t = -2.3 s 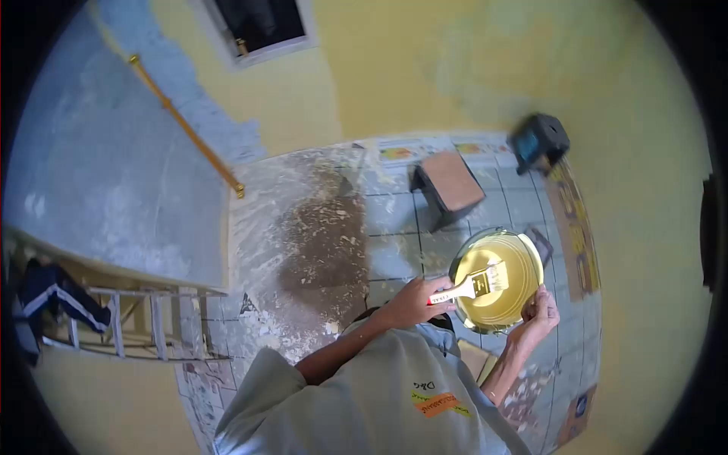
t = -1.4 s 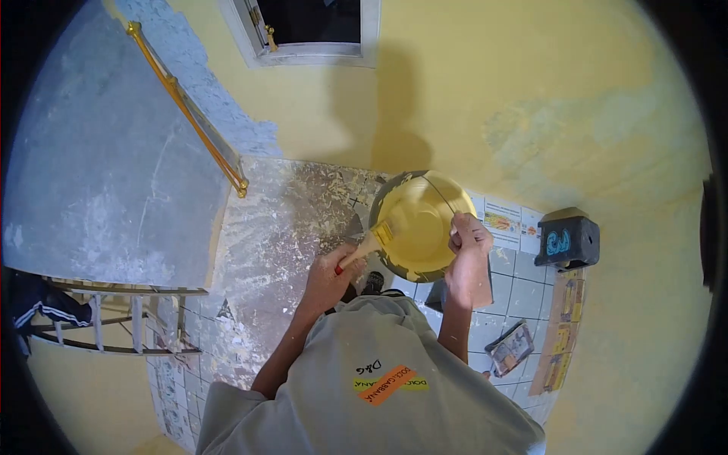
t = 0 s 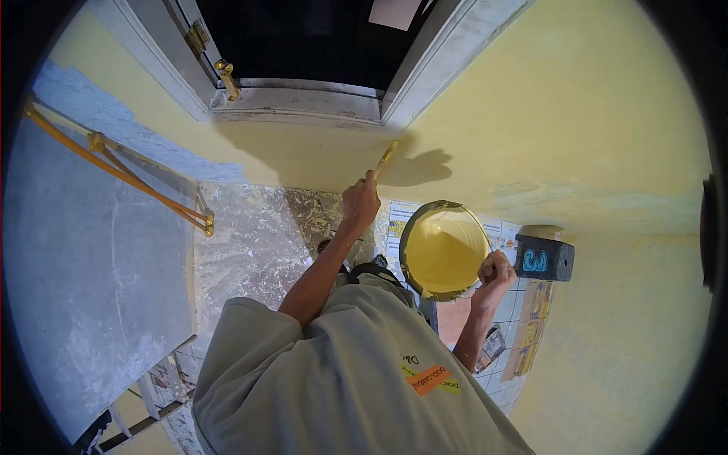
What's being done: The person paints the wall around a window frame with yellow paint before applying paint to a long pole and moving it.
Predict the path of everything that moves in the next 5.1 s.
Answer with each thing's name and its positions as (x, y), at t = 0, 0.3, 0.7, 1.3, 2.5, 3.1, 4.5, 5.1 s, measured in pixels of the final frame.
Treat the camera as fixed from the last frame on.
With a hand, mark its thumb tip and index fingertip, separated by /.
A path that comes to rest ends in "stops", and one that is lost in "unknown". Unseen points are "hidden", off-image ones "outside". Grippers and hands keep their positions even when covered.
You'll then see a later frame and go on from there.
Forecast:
paintbrush with red-tipped wooden handle: (380, 166) (380, 164) (376, 162) (367, 158) (334, 155) (314, 153) (268, 158) (291, 152)
bucket of yellow paint: (444, 251) (443, 245) (440, 247) (436, 248) (416, 245) (401, 239) (393, 219) (392, 222)
left hand: (373, 185)/(369, 178) (372, 183)/(368, 176) (369, 182)/(366, 173) (360, 179)/(356, 171) (330, 174)/(324, 168) (312, 171)/(306, 166) (271, 176)/(265, 172) (294, 171)/(285, 163)

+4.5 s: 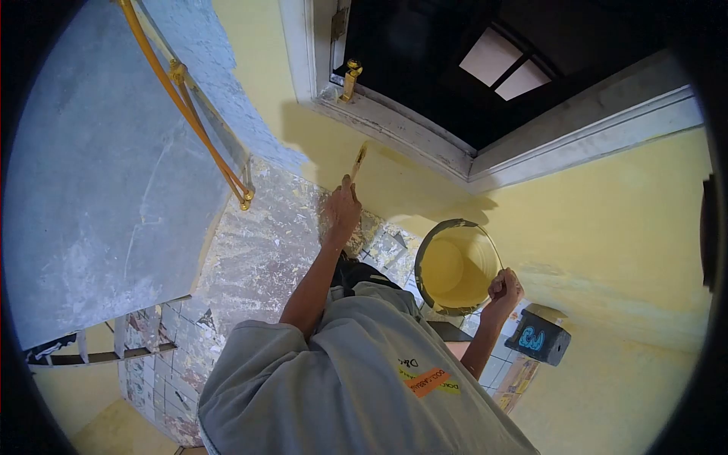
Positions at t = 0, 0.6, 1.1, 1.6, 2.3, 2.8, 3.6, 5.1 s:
paintbrush with red-tipped wooden handle: (356, 168) (378, 172) (395, 181) (411, 190) (398, 198) (372, 171) (358, 160) (336, 146)
bucket of yellow paint: (457, 267) (455, 270) (465, 276) (465, 285) (467, 288) (454, 262) (434, 253) (384, 227)
left hand: (353, 187)/(348, 180) (375, 190)/(369, 180) (391, 198)/(386, 187) (407, 207)/(402, 194) (391, 217)/(387, 205) (363, 193)/(362, 179) (348, 180)/(347, 163) (322, 162)/(325, 150)
right hand: (509, 269)/(504, 278) (509, 272)/(504, 284) (515, 281)/(510, 292) (515, 291)/(508, 301) (513, 291)/(507, 300) (502, 269)/(495, 282) (489, 263)/(479, 276) (448, 241)/(439, 249)

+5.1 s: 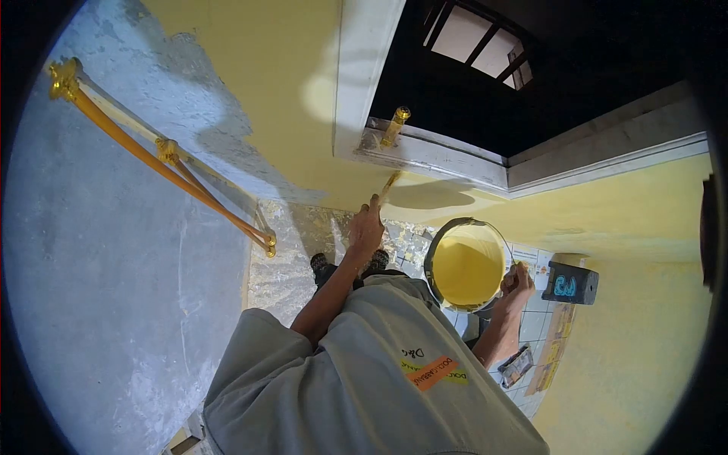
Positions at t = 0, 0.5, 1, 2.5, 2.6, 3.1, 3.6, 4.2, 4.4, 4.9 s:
paintbrush with red-tipped wooden handle: (386, 191) (373, 189) (362, 186) (314, 187) (317, 186) (338, 187) (375, 194) (344, 190) (361, 190) (352, 198)
bucket of yellow paint: (466, 264) (461, 258) (452, 259) (431, 270) (436, 271) (466, 270) (478, 269) (480, 271) (482, 272) (489, 273)
left hand: (377, 210)/(375, 197) (365, 215)/(362, 192) (354, 212)/(349, 190) (315, 208)/(307, 194) (319, 208)/(310, 194) (342, 206)/(333, 194) (376, 213)/(369, 198) (348, 207)/(337, 196) (365, 207)/(355, 194) (355, 218)/(344, 204)
right hand: (522, 263)/(516, 271) (516, 257)/(510, 270) (508, 256)/(503, 270) (490, 264)/(484, 282) (495, 265)/(488, 281) (517, 264)/(511, 278) (526, 263)/(522, 277) (528, 265)/(521, 276) (531, 268)/(525, 281) (533, 265)/(528, 276)

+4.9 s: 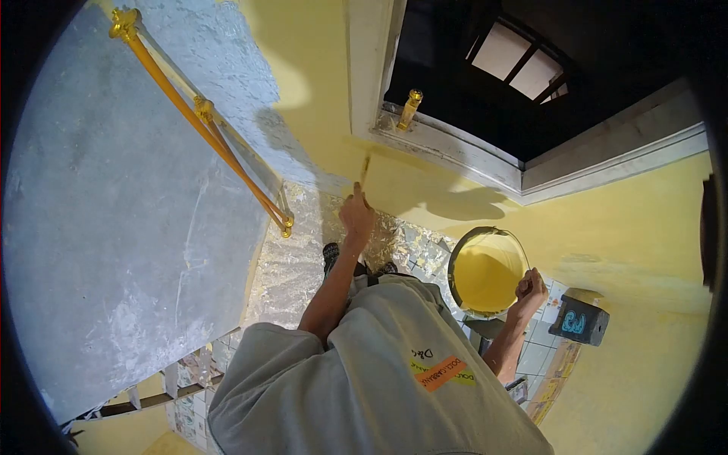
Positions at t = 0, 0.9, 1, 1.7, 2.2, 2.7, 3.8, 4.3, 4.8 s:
paintbrush with red-tipped wooden handle: (363, 176) (384, 174) (397, 178) (420, 188) (383, 213) (320, 245) (259, 289) (270, 286) (225, 273)
bucket of yellow paint: (488, 271) (499, 282) (500, 283) (495, 287) (488, 293) (445, 314) (236, 317) (228, 317) (239, 322)
left hand: (364, 196)/(355, 181) (386, 191)/(378, 177) (396, 196)/(389, 182) (420, 207)/(412, 190) (379, 218)/(377, 217) (306, 262)/(310, 259) (262, 292)/(256, 286) (272, 289)/(265, 280) (207, 263)/(211, 263)
right hand: (537, 269)/(530, 280) (543, 281)/(535, 295) (543, 284)/(535, 297) (541, 288)/(534, 297) (530, 299)/(522, 310) (498, 317)/(485, 331) (254, 296)/(255, 307) (237, 294)/(239, 303) (255, 304)/(256, 314)

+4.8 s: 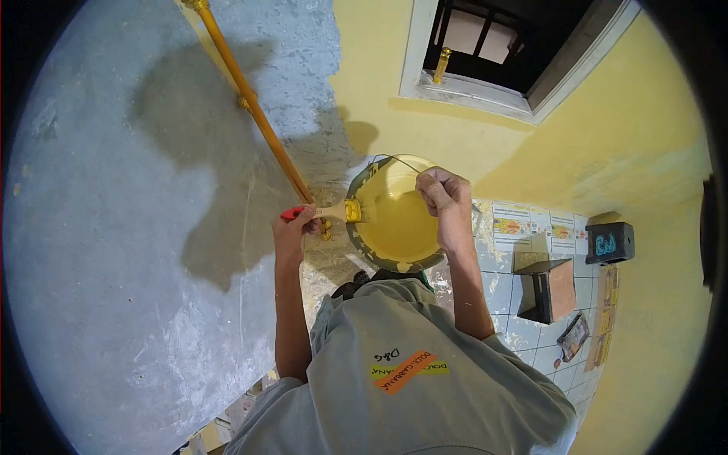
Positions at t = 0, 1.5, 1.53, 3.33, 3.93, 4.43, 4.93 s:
paintbrush with red-tipped wooden handle: (334, 212) (354, 204) (354, 204) hidden hidden hidden hidden
bucket of yellow paint: (398, 214) (424, 205) (424, 206) hidden hidden (515, 140) (512, 147)
right hand: (422, 176)/(419, 193) (461, 171)/(454, 183) (461, 171)/(456, 184) unknown

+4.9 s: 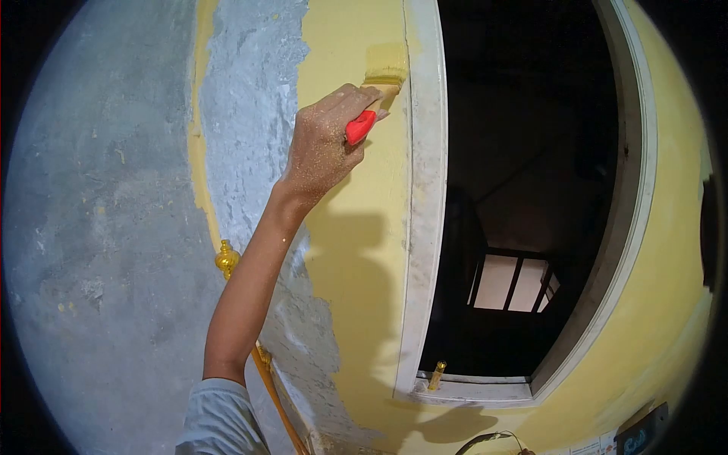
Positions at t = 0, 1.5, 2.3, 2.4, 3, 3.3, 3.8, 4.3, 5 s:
paintbrush with red-tipped wooden handle: (375, 100) (376, 119) (375, 167) (374, 183) (378, 199) (370, 135) (374, 157) (364, 183) (378, 199)
bucket of yellow paint: (491, 446) outside outside outside outside outside outside outside outside
left hand: (379, 117)/(376, 98) (380, 127)/(379, 111) (375, 179)/(379, 163) (377, 198)/(381, 182) (382, 206)/(385, 189) (374, 149)/(374, 134) (373, 175)/(377, 160) (366, 203)/(370, 183) (380, 224)/(383, 204)

